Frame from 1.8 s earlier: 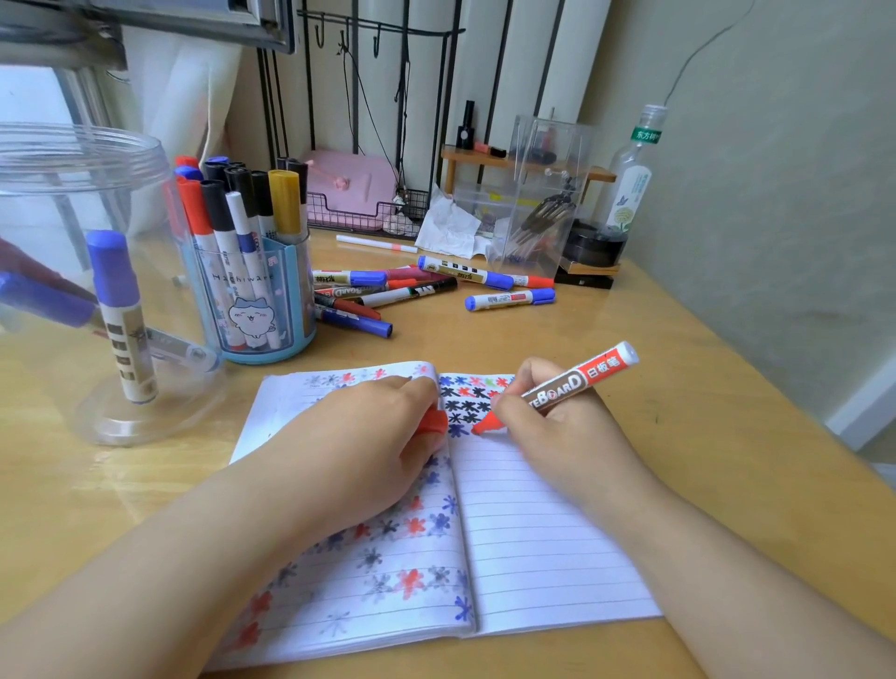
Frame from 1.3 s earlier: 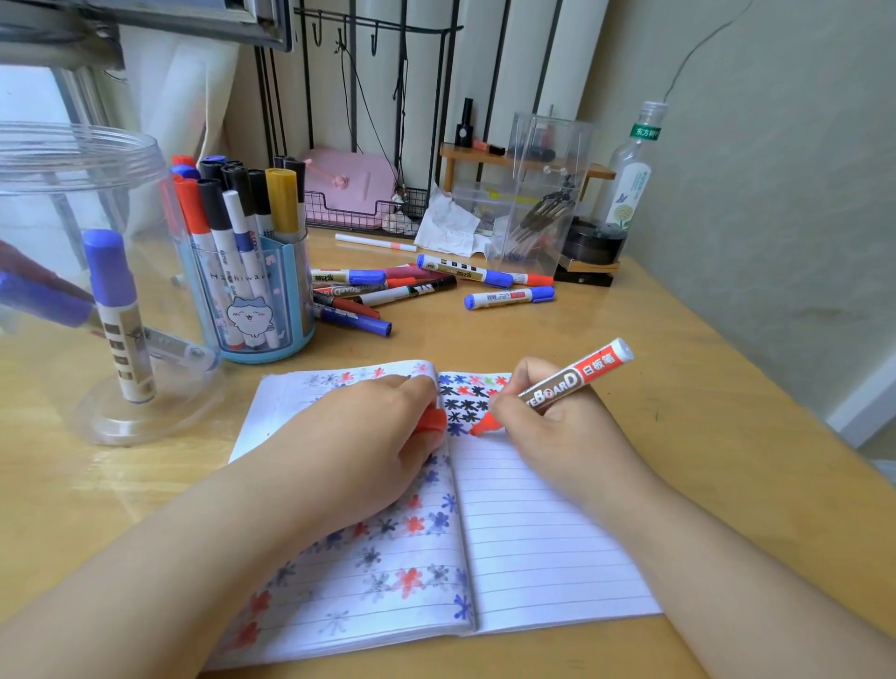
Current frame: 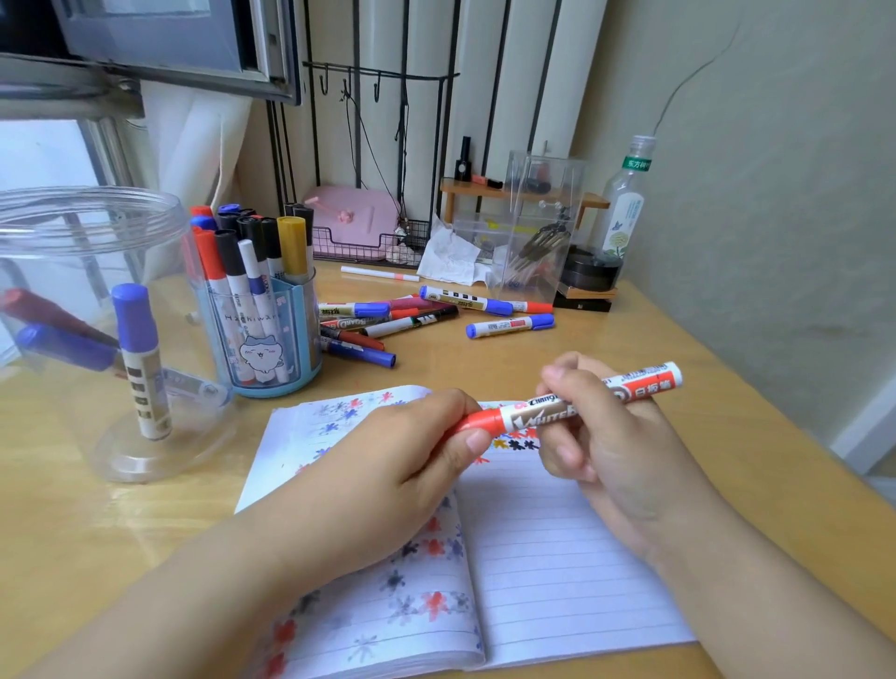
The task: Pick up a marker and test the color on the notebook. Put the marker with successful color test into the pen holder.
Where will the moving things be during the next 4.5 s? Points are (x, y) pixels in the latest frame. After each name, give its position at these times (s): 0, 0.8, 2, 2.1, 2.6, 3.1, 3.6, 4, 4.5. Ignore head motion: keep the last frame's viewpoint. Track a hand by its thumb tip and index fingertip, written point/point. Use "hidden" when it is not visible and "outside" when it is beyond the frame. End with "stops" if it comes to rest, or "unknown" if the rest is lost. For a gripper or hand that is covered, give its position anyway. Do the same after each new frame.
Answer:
red whiteboard marker: (571, 402) (498, 377) outside (57, 188) (75, 377) stops
blue-capped white marker: (510, 325) (510, 325) (510, 325) (510, 325) (510, 325) (510, 325) (488, 332) (478, 332) (502, 414)
left hand: (501, 422)/(490, 445) (438, 371)/(430, 332) outside outside (100, 387)/(95, 397) (403, 391)/(397, 391) (397, 396)/(395, 398) (411, 389)/(406, 384) (465, 433)/(438, 442)
right hand: (543, 372)/(542, 405) (547, 352)/(531, 364) outside outside/(43, 73) (159, 156)/(155, 176) (480, 375)/(473, 372) (501, 323)/(492, 323) (467, 310)/(467, 306) (516, 432)/(509, 392)

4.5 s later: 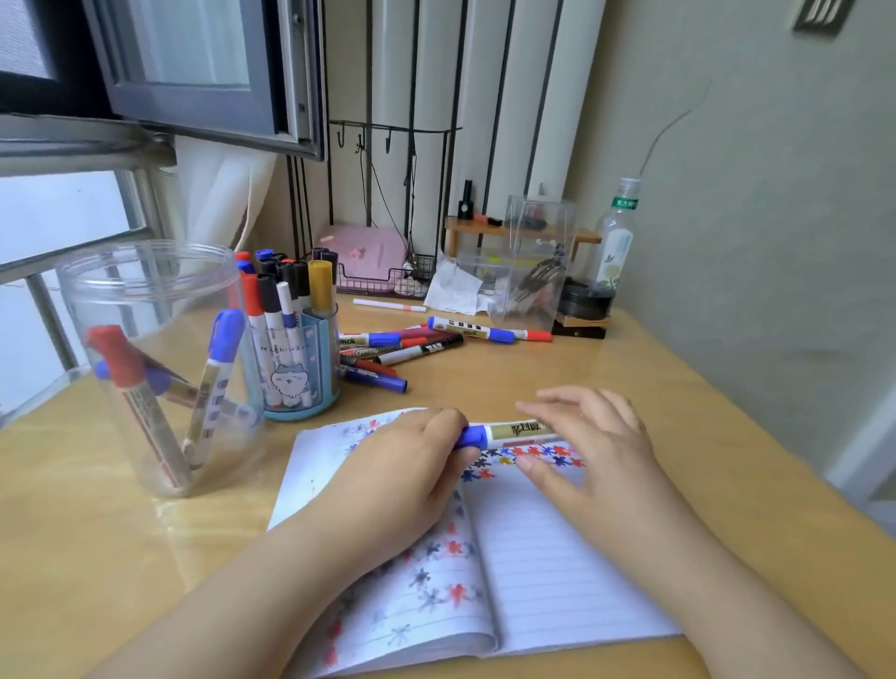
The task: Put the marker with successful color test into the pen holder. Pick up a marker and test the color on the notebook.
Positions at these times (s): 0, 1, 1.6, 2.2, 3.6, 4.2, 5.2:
blue-capped white marker: (507, 434) (528, 504) (512, 494) (559, 477) (565, 434) (558, 439) (590, 432)
left hand: (475, 450)/(451, 459) (525, 519)/(488, 520) (503, 495)/(471, 506) (475, 452)/(437, 473) (471, 476)/(457, 471) (471, 476)/(457, 471) (474, 452)/(459, 456)
right hand: (519, 449)/(512, 413) (499, 505)/(496, 526) (488, 491)/(478, 466) (533, 472)/(523, 415) (512, 440)/(532, 453) (507, 450)/(534, 460) (528, 434)/(540, 440)

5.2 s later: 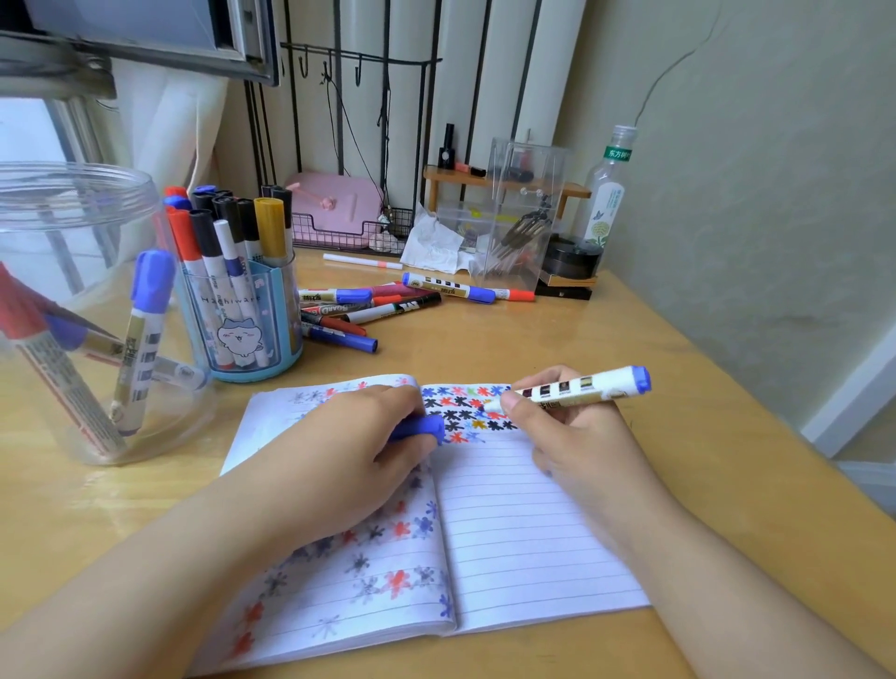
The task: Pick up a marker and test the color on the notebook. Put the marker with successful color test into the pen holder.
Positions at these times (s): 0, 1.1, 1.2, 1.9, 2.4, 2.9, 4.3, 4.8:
blue-capped white marker: (571, 392) (559, 401) (527, 386) (238, 73) (58, 243) (66, 255) stops
blue-capped white marker: (335, 297) (335, 297) (335, 297) (335, 297) (335, 297) (335, 297) (355, 268) (542, 348)
left hand: (442, 414)/(425, 417) (504, 418)/(473, 440) (472, 380)/(457, 400) (43, 369)/(2, 373) outside (248, 365)/(234, 366) (358, 372)/(356, 359) (413, 350)/(406, 342)
right hand: (503, 395)/(516, 401) (501, 362)/(540, 412) (502, 379)/(488, 413) (169, 38)/(193, 64) outside/(53, 229) (357, 280)/(351, 279) (392, 261)/(397, 257) (549, 302)/(544, 295)

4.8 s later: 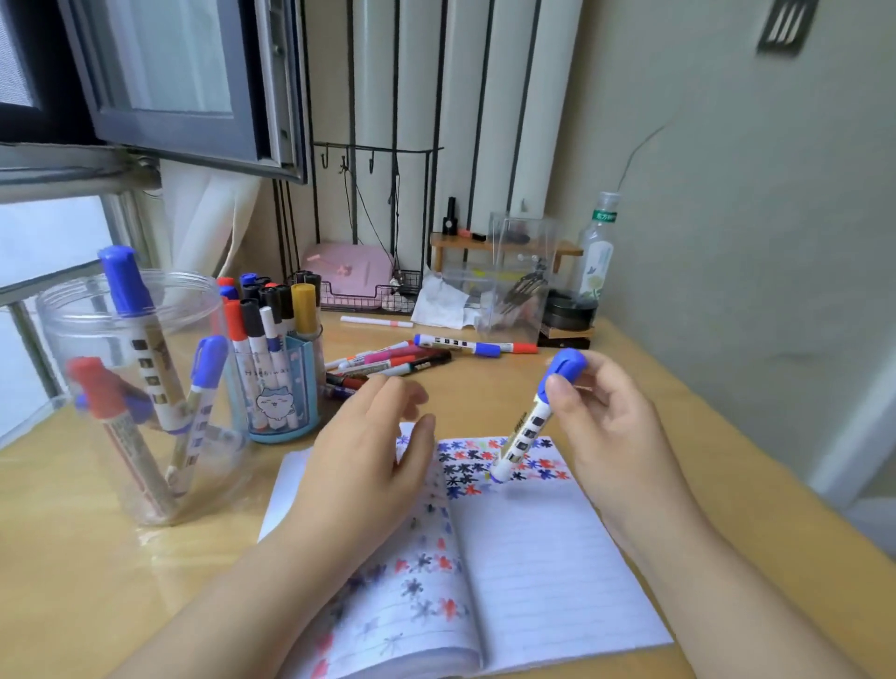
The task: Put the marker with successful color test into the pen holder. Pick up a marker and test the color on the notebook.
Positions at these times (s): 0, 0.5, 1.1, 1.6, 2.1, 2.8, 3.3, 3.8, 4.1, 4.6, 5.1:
blue-capped white marker: (538, 416) (502, 472) (509, 484) (566, 429) (545, 476) (565, 451) (565, 454) (565, 453) (560, 457) (601, 428) (555, 444)
left hand: (430, 416)/(424, 407) (483, 470)/(475, 453) (485, 487)/(463, 499) (448, 421)/(441, 426) (465, 487)/(467, 472) (472, 503)/(467, 492) (474, 507)/(472, 493) (474, 506)/(470, 493) (474, 506)/(472, 494) (474, 472)/(478, 466) (486, 460)/(486, 470)
right hand: (544, 371)/(539, 366) (478, 489)/(469, 458) (477, 487)/(467, 482) (553, 430)/(526, 412) (529, 449)/(499, 441) (517, 451)/(536, 468) (524, 461)/(550, 475) (521, 458)/(542, 472) (516, 460)/(538, 473) (546, 413)/(564, 426) (518, 427)/(545, 443)

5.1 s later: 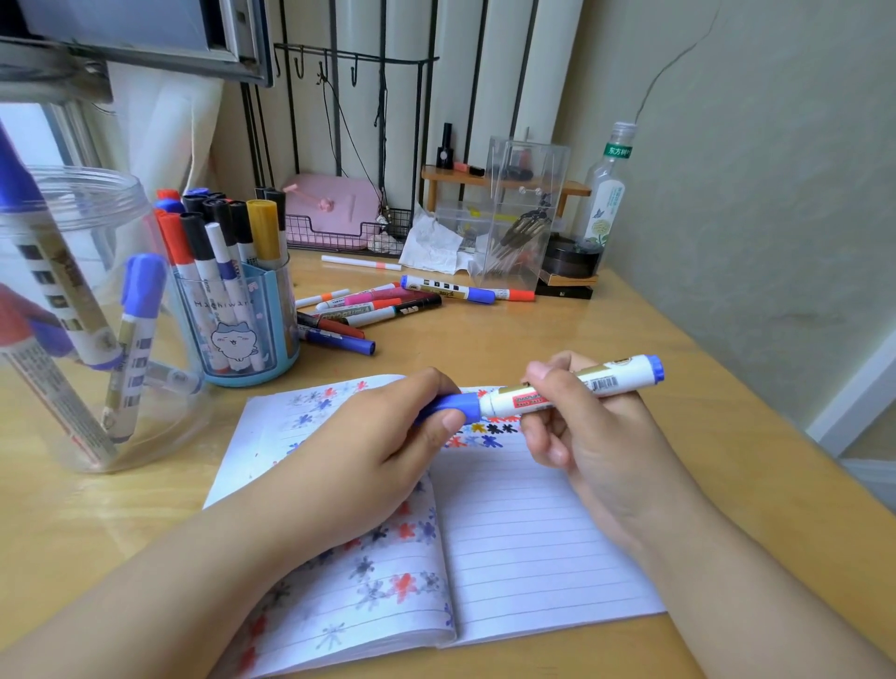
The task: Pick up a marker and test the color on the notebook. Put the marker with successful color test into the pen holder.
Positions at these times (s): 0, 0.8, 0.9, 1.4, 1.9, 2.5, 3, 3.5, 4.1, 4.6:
blue-capped white marker: (553, 392) (565, 386) (573, 389) (488, 343) (356, 184) (213, 316) (114, 407) stops
black-capped white marker: (393, 311) (393, 311) (393, 311) (393, 311) (393, 311) (393, 311) (393, 311) (382, 313) (395, 299) (528, 375)
left hand: (471, 407)/(471, 418) (493, 410)/(484, 432) (493, 414)/(488, 426) (445, 348)/(431, 364) (131, 348)/(126, 376) (27, 418)/outside (380, 350)/(370, 340) (370, 371)/(360, 374) (369, 372)/(362, 373) (437, 390)/(425, 376)
right hand: (512, 370)/(542, 389) (541, 358)/(553, 390) (532, 358)/(558, 397) (489, 381)/(496, 394) (288, 152)/(288, 164) (102, 136)/(77, 169) (432, 325)/(422, 327) (416, 311)/(391, 292) (392, 298)/(398, 289) (549, 372)/(552, 377)

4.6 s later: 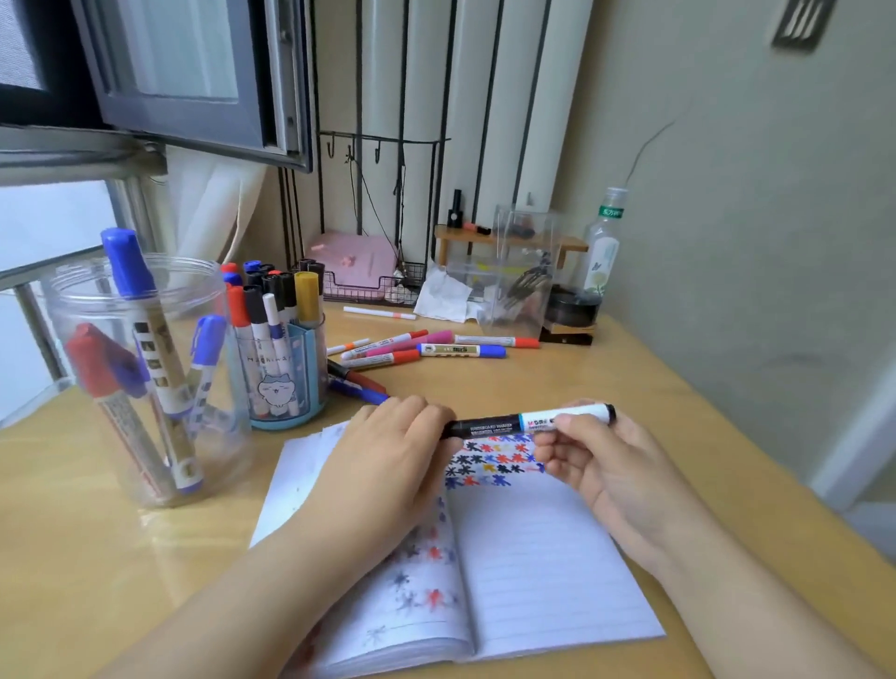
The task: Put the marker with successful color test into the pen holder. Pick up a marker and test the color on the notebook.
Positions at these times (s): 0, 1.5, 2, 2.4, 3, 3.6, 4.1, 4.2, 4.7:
black-capped white marker: (532, 421) (608, 483) (597, 431) (587, 437) (580, 441) (603, 439) (594, 445) (588, 448) (600, 459)
left hand: (455, 436)/(444, 423) (487, 493)/(475, 494) (492, 514)/(480, 506) (490, 513)/(482, 500) (492, 512)/(483, 500) (492, 480)/(490, 489) (504, 472)/(508, 474) (514, 476)/(510, 484) (506, 475)/(480, 494)
right hand: (550, 419)/(552, 425) (570, 435)/(556, 407) (531, 446)/(538, 458) (527, 451)/(540, 465) (526, 458)/(542, 470) (528, 446)/(543, 453) (547, 444)/(554, 456) (543, 448)/(552, 460) (548, 463)/(563, 482)

